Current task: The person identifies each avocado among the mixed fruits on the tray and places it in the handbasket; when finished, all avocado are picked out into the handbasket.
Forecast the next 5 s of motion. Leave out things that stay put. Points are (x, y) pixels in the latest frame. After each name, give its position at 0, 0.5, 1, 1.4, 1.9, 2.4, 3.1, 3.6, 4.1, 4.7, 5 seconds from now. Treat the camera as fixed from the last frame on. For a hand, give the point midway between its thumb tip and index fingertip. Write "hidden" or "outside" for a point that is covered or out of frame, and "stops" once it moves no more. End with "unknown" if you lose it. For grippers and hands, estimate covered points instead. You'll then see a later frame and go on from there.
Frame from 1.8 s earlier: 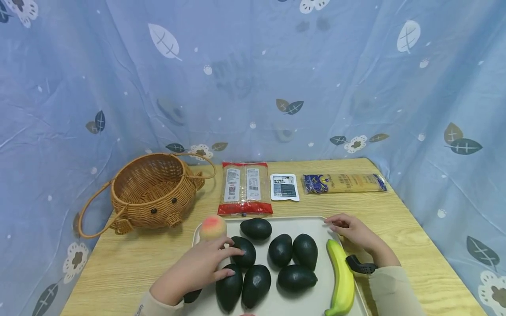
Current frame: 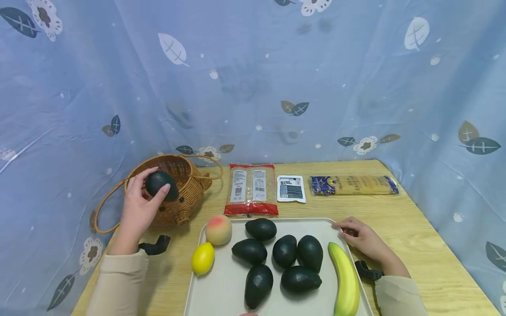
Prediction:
dark green avocado: (161, 185) (163, 184) (170, 184) (176, 185) (183, 185) stops
dark green avocado: (250, 251) (250, 251) (250, 251) (250, 251) (250, 251) (253, 253) (253, 252) (247, 250) (226, 229) (185, 197) (170, 185)
left hand: (163, 177) (165, 178) (170, 186) (209, 215) (254, 261) (257, 269) (259, 260) (254, 254) (232, 229) (190, 194) (171, 182)

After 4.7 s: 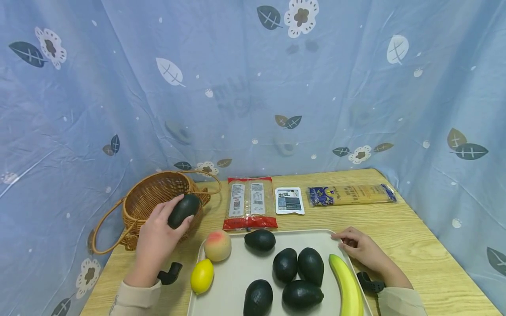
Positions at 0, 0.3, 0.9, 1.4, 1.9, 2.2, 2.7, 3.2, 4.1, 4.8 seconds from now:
dark green avocado: (183, 211) (169, 199) (152, 195) (159, 203) stops
dark green avocado: (260, 241) (260, 241) (260, 241) (260, 241) (260, 241) (260, 241) (260, 241) (260, 241) (263, 241) (260, 254)
left hand: (187, 208) (169, 196) (152, 192) (157, 198) (172, 204) (189, 211) (224, 221) (253, 233) (270, 252) (268, 260)

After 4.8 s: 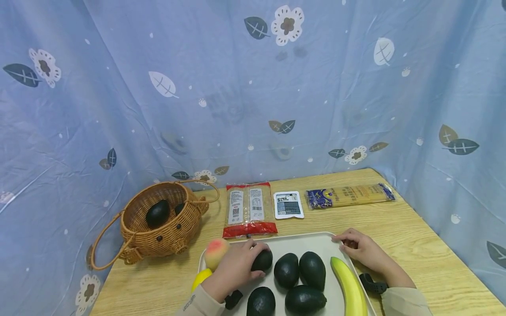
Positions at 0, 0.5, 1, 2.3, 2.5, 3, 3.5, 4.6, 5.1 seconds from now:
dark green avocado: (261, 260) (234, 236) (200, 216) (159, 206) (158, 212) hidden hidden hidden hidden
left hand: (269, 266) (243, 236) (207, 215) (159, 202) (160, 202) (186, 211) (225, 236) (269, 300) outside

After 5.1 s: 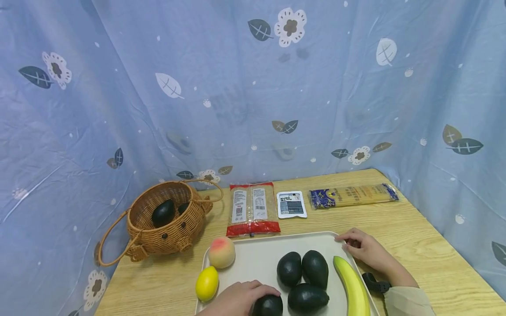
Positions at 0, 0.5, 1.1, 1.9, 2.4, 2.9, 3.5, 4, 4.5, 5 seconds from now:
dark green avocado: (267, 306) (263, 303) (235, 262) (192, 224) (160, 209) (146, 205) hidden hidden hidden hidden
left hand: (276, 314) (273, 308) (245, 261) (198, 221) (163, 204) (147, 201) (154, 201) (175, 205) (199, 214) (236, 233)

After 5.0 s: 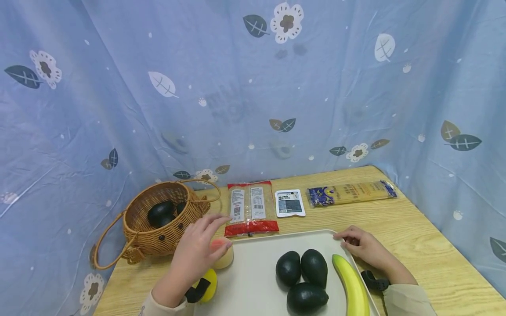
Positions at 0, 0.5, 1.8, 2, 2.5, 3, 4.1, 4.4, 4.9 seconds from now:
dark green avocado: (307, 298) (307, 298) (307, 298) (309, 299) (313, 297) (311, 297) (289, 271) (275, 257) (249, 240)
left hand: (234, 234) (263, 251) (318, 306) (318, 309) (320, 312) (320, 307) (298, 280) (284, 264) (258, 244)

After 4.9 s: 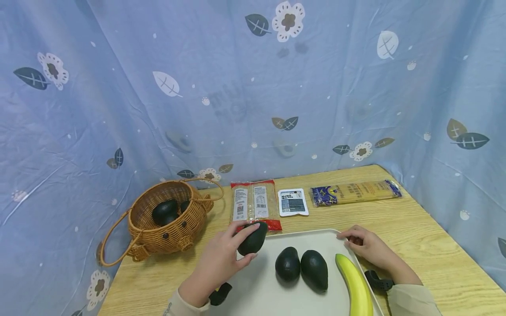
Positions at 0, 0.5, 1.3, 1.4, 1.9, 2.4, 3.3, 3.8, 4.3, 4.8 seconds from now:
dark green avocado: (251, 239) (224, 225) (179, 205) (177, 204) (170, 204) (177, 209) (173, 210) stops
left hand: (260, 242) (231, 227) (182, 204) (178, 203) (169, 202) (182, 208) (239, 227) (275, 248) (293, 266) (297, 276)

